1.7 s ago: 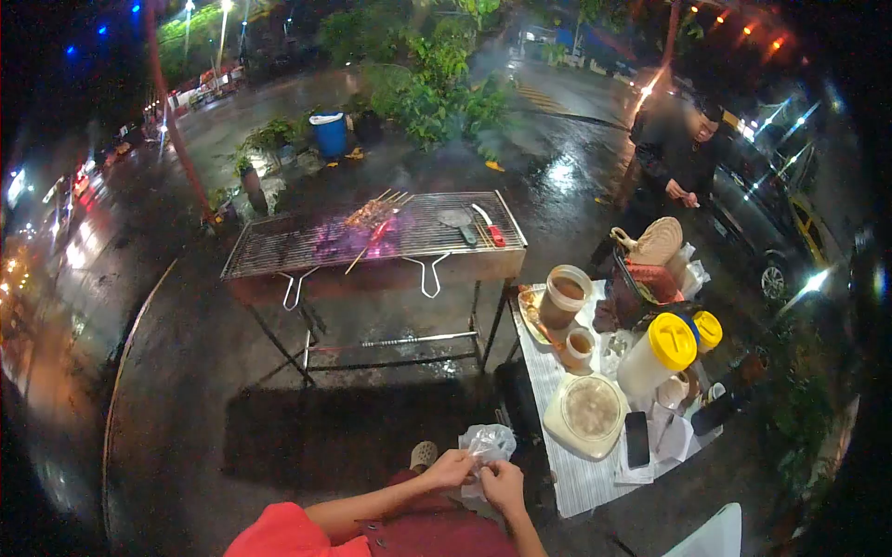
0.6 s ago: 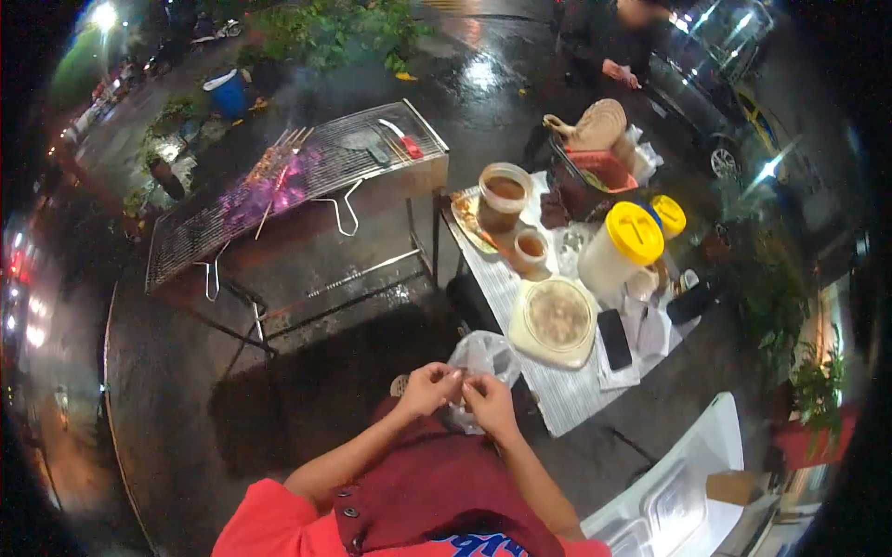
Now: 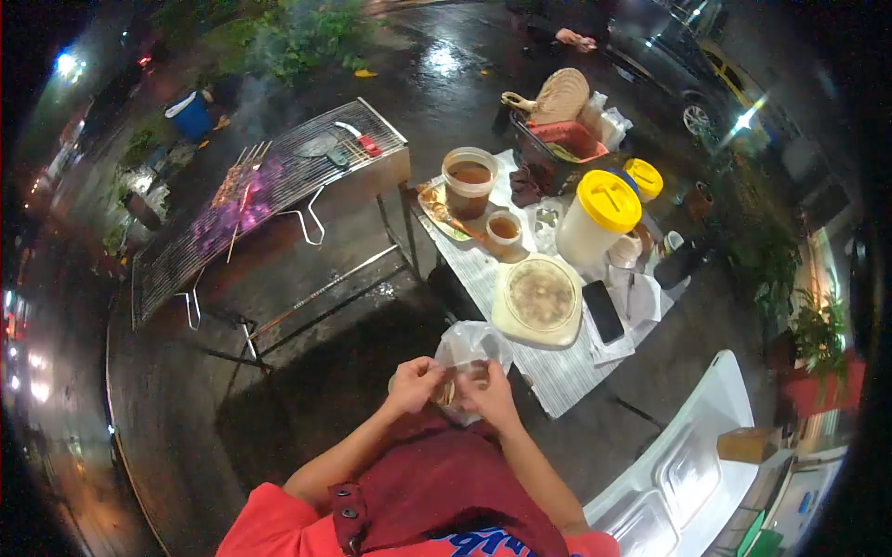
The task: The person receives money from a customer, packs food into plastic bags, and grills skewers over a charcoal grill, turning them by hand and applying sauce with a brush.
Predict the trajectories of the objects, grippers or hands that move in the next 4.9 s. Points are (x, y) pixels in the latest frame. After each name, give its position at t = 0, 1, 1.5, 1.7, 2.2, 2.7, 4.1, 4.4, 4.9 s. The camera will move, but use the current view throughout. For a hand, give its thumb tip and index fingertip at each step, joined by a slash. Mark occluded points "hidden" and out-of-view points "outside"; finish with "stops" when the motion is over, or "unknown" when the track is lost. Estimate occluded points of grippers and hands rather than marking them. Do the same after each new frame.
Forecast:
clear plastic bag with brown paper bag inside: (472, 358) (474, 348) (549, 343) (566, 376) (524, 385) (496, 393) (574, 139) stops
left hand: (441, 369)/(443, 374) (463, 361)/(467, 351) (565, 412)/(571, 387) (577, 445)/(584, 424) (554, 399)/(593, 354) (508, 302)/(533, 295) (335, 284)/(331, 271) (230, 238)/(230, 236) (328, 288)/(328, 292)
right hand: (462, 374)/(465, 374) (527, 382)/(533, 377) (561, 379)/(564, 369) (584, 398)/(586, 388) (565, 392)/(567, 384) (502, 332)/(504, 327) (404, 245)/(405, 237) (361, 293)/(365, 288) (473, 128)/(475, 133)

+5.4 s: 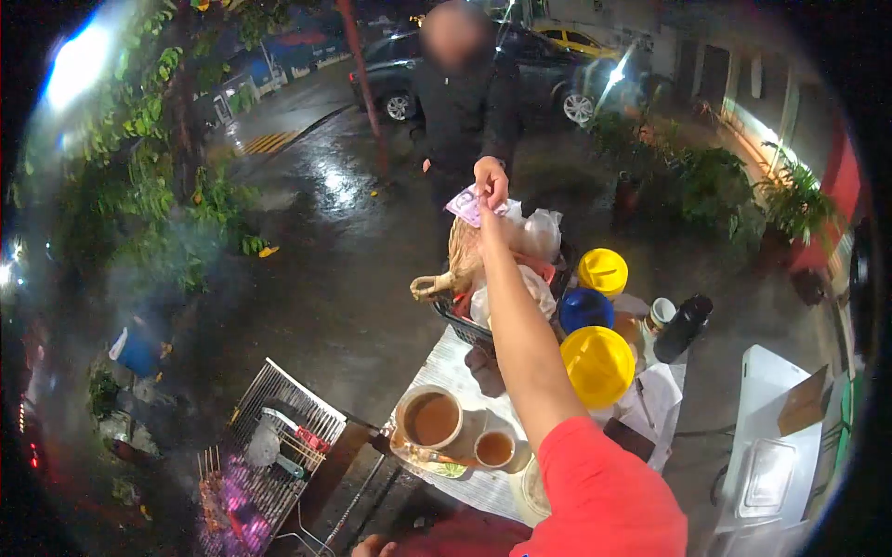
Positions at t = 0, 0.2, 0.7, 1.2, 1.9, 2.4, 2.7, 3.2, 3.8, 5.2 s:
purple banknote: (470, 206) (478, 212) (452, 369) (532, 389) hidden hidden hidden hidden hidden hidden
small clear plastic coin bag: (533, 406) (533, 406) (533, 406) (533, 406) (533, 406) (521, 385) (516, 382) (517, 384) (520, 390) (521, 390)
left hand: (392, 546)/(383, 537) (398, 535)/(394, 526) (486, 393)/(491, 391) (508, 394)/(514, 393) (541, 349)/(527, 340) (517, 365)/(516, 369) (512, 361)/(511, 363) (513, 362)/(513, 356) (519, 361)/(518, 363) (505, 372)/(505, 372)
right hand: (481, 197)/(481, 206) (483, 219)/(489, 219) (494, 380)/(498, 371) (600, 356)/(602, 344) (619, 373)/(624, 357) (528, 396)/(525, 386) (520, 389)/(519, 390) (522, 389)/(524, 386) (524, 412)/(524, 412) (514, 393)/(514, 396)

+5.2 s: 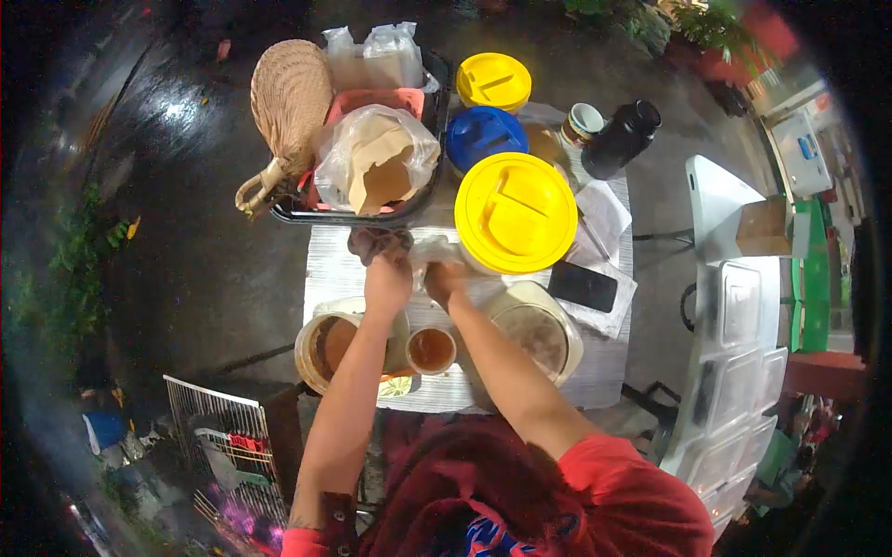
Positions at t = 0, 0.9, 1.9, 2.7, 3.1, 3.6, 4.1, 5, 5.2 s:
coins: hidden hidden hidden (277, 18) (212, 36) hidden hidden hidden hidden
red hot dog skewer: hidden hidden hidden hidden hidden outside outside (272, 548) (272, 550)
left hand: (402, 258)/(402, 256) (406, 258)/(400, 252) (430, 369)/(415, 333) (363, 487)/(359, 463) (363, 486)/(358, 468) (386, 491)/(377, 472) outside outside outside
right hand: (425, 265)/(427, 267) (414, 273)/(415, 274) (523, 374)/(520, 361) (272, 22)/(280, 12) (209, 35)/(219, 27) (162, 58)/(166, 43) (439, 503)/(432, 495) outside (247, 548)/(245, 543)

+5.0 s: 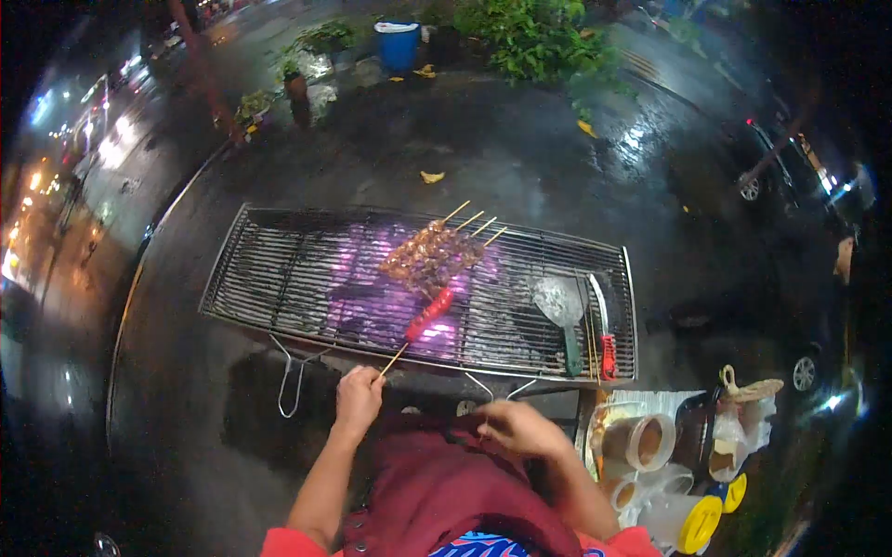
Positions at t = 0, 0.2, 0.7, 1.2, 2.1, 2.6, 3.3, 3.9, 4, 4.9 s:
left hand: (382, 379)/(378, 378) (382, 380)/(376, 375) (371, 452)/(353, 445) (412, 529)/(415, 530) (405, 508)/(407, 508) (405, 500)/(407, 501) (405, 505)/(407, 505) (406, 506)/(408, 507) (404, 502)/(406, 505) (487, 480)/(487, 469)
right hand: (483, 431)/(478, 418) (517, 326)/(512, 319) (508, 232)/(502, 230) (514, 228)/(504, 226) (488, 223)/(486, 222) (474, 216)/(469, 213) (465, 212)/(458, 210) (460, 219)/(453, 219) (460, 218)/(453, 217) (734, 470)/(759, 471)

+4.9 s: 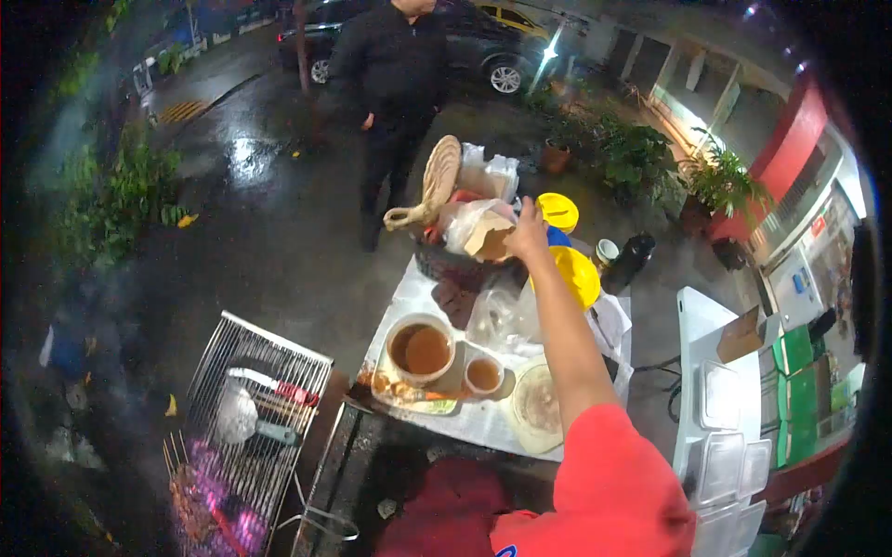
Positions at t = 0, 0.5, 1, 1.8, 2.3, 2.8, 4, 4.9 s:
clear plastic bag with brown paper bag inside: (481, 230) (593, 222) (574, 368) (581, 369) (580, 374) (586, 374) (556, 389) (556, 389)
black smartphone: hidden (602, 362) (602, 362) (609, 365) (607, 335) (606, 341) (606, 341) hidden
left hand: (378, 545)/(370, 539) (466, 456)/(455, 446) (578, 402)/(556, 359) (580, 383)/(586, 359) (570, 389)/(574, 373) (583, 372)/(579, 352) (524, 384)/(519, 351) (421, 485)/(407, 480)
right hand: (505, 237)/(524, 198) (649, 263)/(656, 245) (604, 394)/(607, 381) (603, 377)/(610, 348) (609, 357)/(624, 341) (623, 390)/(630, 385) (825, 271)/(827, 266) (464, 229)/(467, 223)

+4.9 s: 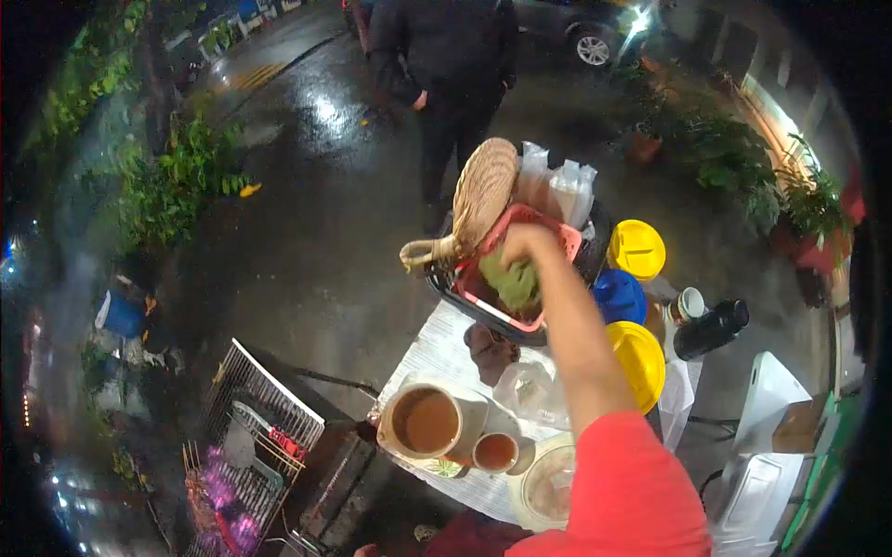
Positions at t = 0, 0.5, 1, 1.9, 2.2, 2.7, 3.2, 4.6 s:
green banana leaf: (511, 278) (535, 196) (535, 219) stops
small red sausages: hidden hidden hidden hidden hidden hidden (505, 276) (597, 519)
left hand: outside/(375, 547) outside unknown
right hand: (507, 270)/(515, 258) (522, 211)/(523, 201) unknown

